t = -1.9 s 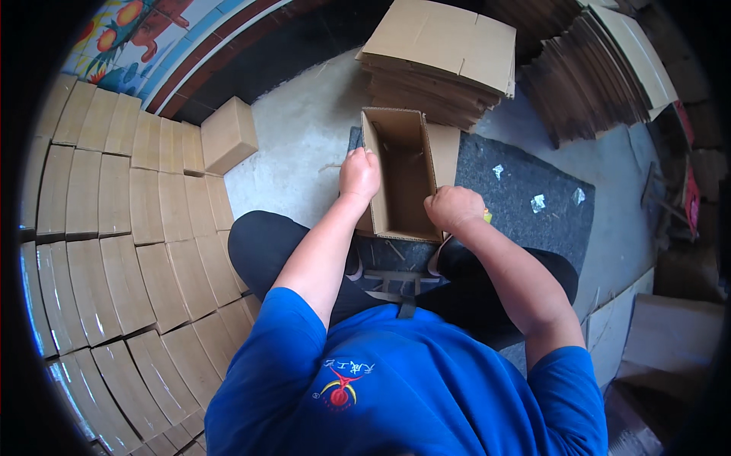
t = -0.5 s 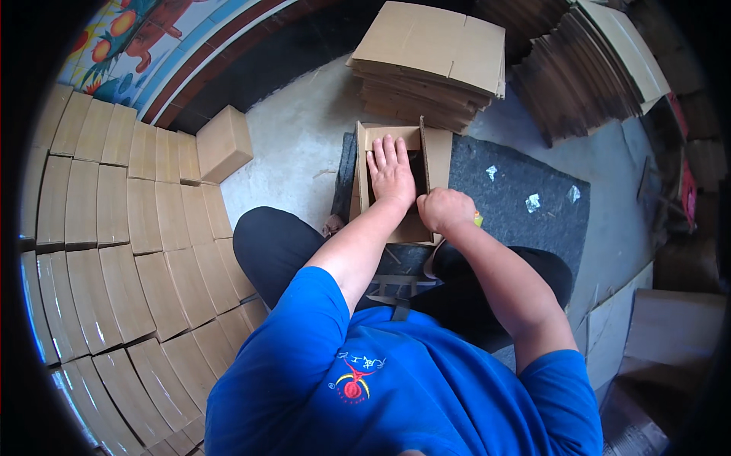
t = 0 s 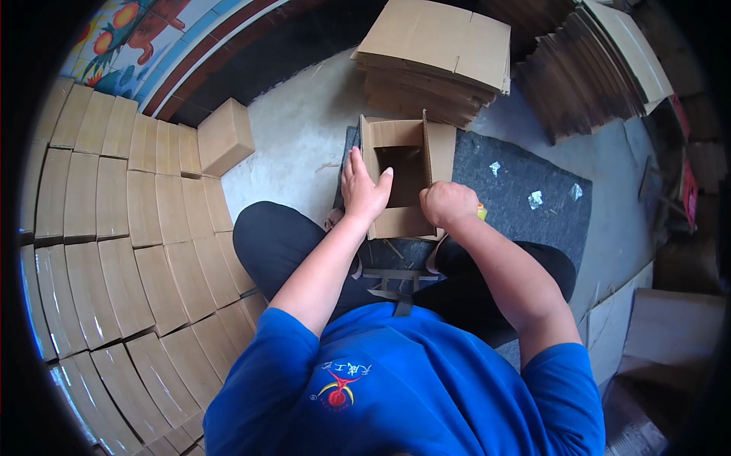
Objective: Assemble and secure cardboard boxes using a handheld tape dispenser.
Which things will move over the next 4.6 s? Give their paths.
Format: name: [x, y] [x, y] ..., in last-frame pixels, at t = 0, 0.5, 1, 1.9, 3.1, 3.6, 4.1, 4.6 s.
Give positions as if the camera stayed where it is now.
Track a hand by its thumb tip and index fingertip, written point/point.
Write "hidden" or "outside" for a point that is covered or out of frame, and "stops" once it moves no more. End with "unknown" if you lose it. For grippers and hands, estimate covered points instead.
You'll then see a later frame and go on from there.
brown cardboard box: [399, 180] [398, 177] [402, 176] [407, 180] [407, 173] [407, 173] [407, 173] [404, 166]
blue and orange tape dispenser: [479, 213] [469, 218] [452, 227] [449, 156] [452, 125] [435, 130] [455, 141] [455, 142]
left hand: [384, 168]/[355, 139] [405, 170]/[386, 144] [411, 168]/[395, 143] [411, 182]/[400, 147] [390, 98]/[418, 117] [374, 129]/[378, 130] [376, 143]/[377, 147] [401, 128]/[396, 121]
right hand: [428, 192]/[438, 202] [405, 242]/[418, 187] [428, 221]/[432, 190] [418, 146]/[427, 127] [470, 115]/[470, 115] [440, 115]/[456, 122] [458, 128]/[471, 132] [459, 130]/[473, 137]

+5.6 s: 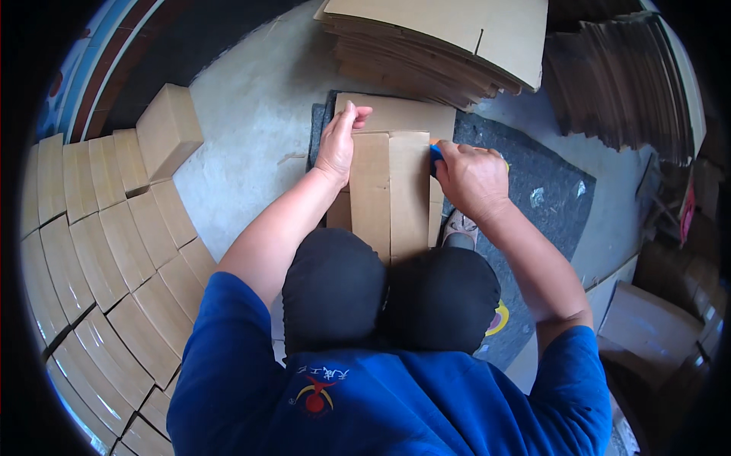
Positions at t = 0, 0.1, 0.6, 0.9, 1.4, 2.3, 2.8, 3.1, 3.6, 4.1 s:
brown cardboard box: [391, 194] [394, 193] [390, 240] [390, 240] [390, 240] [391, 222] [387, 214] [389, 217] [392, 192] [395, 198]
blue and orange tape dispenser: [445, 160] [465, 166] [528, 185] [533, 260] [454, 255] [452, 243] [500, 244] [453, 245] [475, 253] [441, 280]
left hand: [361, 111]/[374, 116] [342, 110]/[360, 113] [387, 126]/[390, 128] [439, 218]/[495, 234] [344, 236]/[348, 233] [404, 248]/[386, 208] [416, 266]/[390, 215] [401, 254]/[363, 212] [349, 205]/[374, 200] [405, 146]/[390, 109]
right hand: [447, 164]/[452, 157] [439, 174]/[438, 159] [561, 192]/[556, 181] [569, 294]/[576, 250] [461, 264]/[474, 233] [456, 250]/[471, 230] [501, 249]/[516, 236] [453, 250]/[476, 240] [437, 247]/[439, 240] [406, 289]/[411, 284]

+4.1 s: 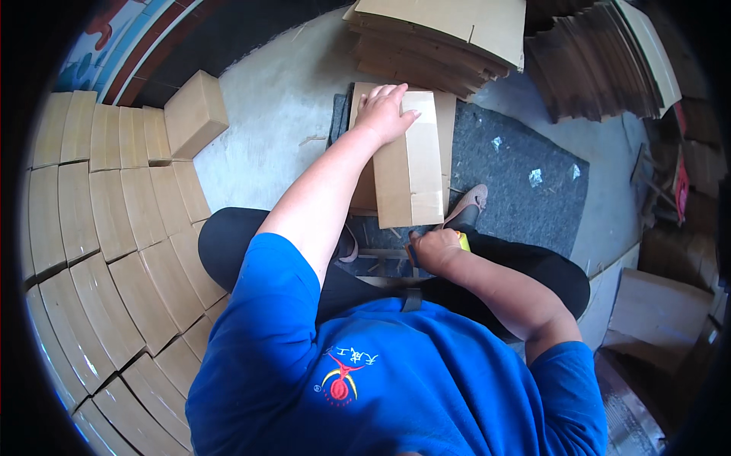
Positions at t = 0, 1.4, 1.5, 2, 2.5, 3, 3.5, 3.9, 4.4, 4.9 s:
brown cardboard box: [408, 160] [408, 134] [408, 134] [408, 134] [408, 134] [408, 134] [405, 139] [407, 140] [408, 143] [413, 139]
blue and orange tape dispenser: [452, 243] [460, 171] [460, 169] [438, 170] [436, 130] [424, 130] [422, 133] [422, 133] [422, 133] [406, 126]
left hand: [416, 111]/[402, 86] [379, 127]/[421, 149] [384, 126]/[421, 149] [392, 148]/[404, 153] [338, 101]/[342, 111] [346, 113]/[346, 122] [349, 112]/[349, 119] [358, 118]/[358, 125] [344, 137]/[330, 140] [371, 115]/[351, 108]
right hand: [420, 249]/[423, 247] [479, 175]/[479, 152] [479, 170]/[478, 151] [453, 163]/[456, 152] [444, 122]/[455, 111] [431, 124]/[441, 114] [385, 168]/[360, 148] [389, 162]/[370, 147] [379, 165]/[359, 149] [406, 124]/[410, 92]

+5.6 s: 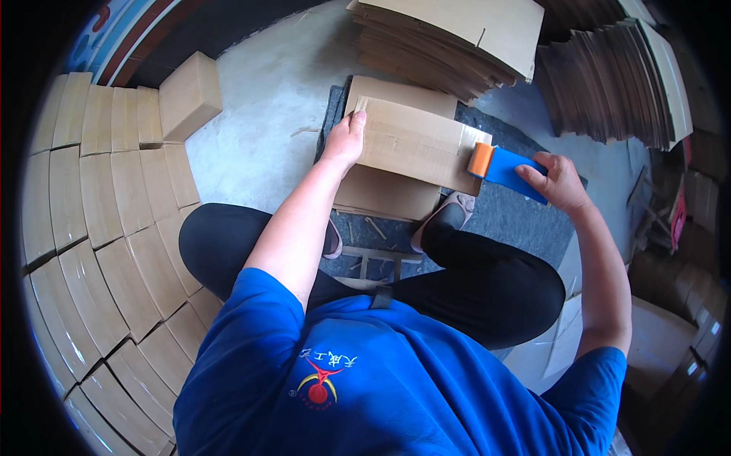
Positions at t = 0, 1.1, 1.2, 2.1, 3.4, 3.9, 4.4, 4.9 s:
brown cardboard box: [418, 144] [424, 145] [424, 144] [421, 145] [214, 168] [208, 155] [198, 153] [199, 154]
blue and orange tape dispenser: [507, 171] [543, 191] [535, 187] [487, 197] [266, 148] [421, 120] [444, 124] [439, 154]
left hand: [360, 111]/[358, 115] [470, 199]/[462, 140] [469, 200]/[466, 144] [467, 182]/[458, 139] [238, 193]/[237, 204] [233, 175]/[241, 174] [229, 172]/[226, 171] [227, 126]/[210, 113]
right hand: [515, 168]/[531, 176] [551, 188]/[559, 198] [542, 185]/[553, 196] [492, 180]/[497, 183] [262, 138]/[263, 124] [417, 101]/[421, 93] [447, 104]/[449, 98] [441, 136]/[444, 131]

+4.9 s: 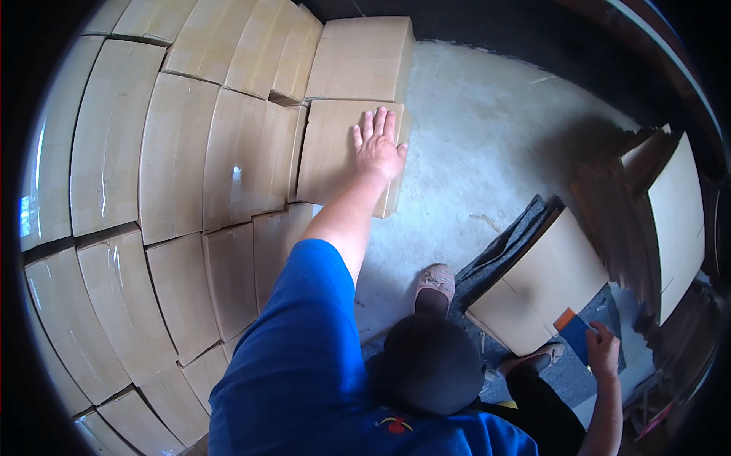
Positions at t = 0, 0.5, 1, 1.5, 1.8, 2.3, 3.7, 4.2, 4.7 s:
brown cardboard box: [348, 154] [352, 152] [361, 152] [367, 167] stops
brown cardboard box: [538, 282] [538, 282] [538, 282] [538, 282] [532, 271] [550, 284] [562, 334] stops
blue and orange tape dispenser: [577, 335] [577, 334] [594, 362] [601, 383] [600, 385] [599, 386] [544, 402] stops
left hand: [402, 143]/[388, 111] [364, 188]/[329, 174] [393, 211]/[346, 182] [531, 250]/[522, 229] [487, 281]/[471, 257] [502, 294]/[495, 273] [574, 304]/[557, 298] [551, 372]/[553, 358] [606, 311]/[637, 294]
right hand: [592, 332]/[594, 325] [591, 334]/[593, 324] [609, 365]/[614, 355] [613, 390]/[618, 379] [615, 391]/[617, 381] [610, 389]/[615, 378] [553, 388]/[554, 380] [550, 379]/[555, 371] [549, 379]/[551, 371]

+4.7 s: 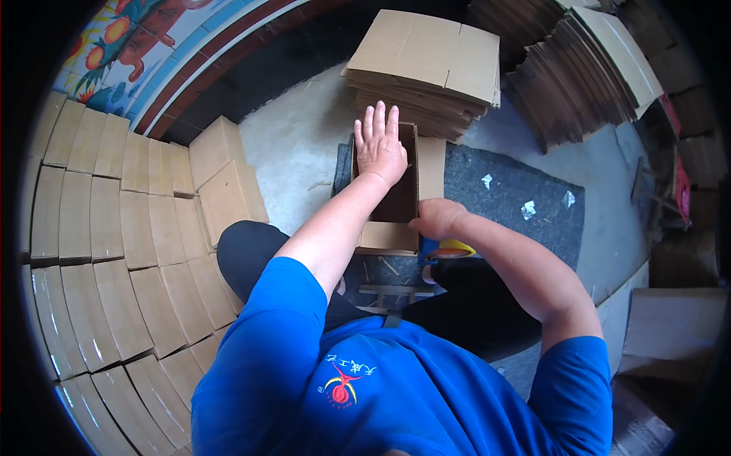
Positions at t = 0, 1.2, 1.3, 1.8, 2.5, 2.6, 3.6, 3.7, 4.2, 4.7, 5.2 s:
blue and orange tape dispenser: [445, 250] [458, 221] [460, 220] [450, 156] [441, 170] [436, 165] [444, 150] [449, 130] [435, 147] [444, 150] [450, 160]
left hand: [398, 142]/[393, 108] [390, 200]/[375, 180] [396, 203]/[381, 180] [397, 207]/[388, 181] [393, 208]/[388, 180] [385, 208]/[386, 176] [383, 199]/[381, 186] [384, 173]/[380, 169] [368, 119]/[394, 130] [349, 151]/[353, 153] [367, 160]/[370, 159]
right hand: [412, 225]/[424, 223] [399, 234]/[409, 192] [401, 234]/[409, 192] [411, 154]/[423, 130] [407, 154]/[415, 131] [408, 150]/[416, 135] [440, 142]/[448, 135] [448, 125]/[456, 119] [454, 131]/[454, 133] [447, 138]/[461, 139] [458, 150]/[468, 151]

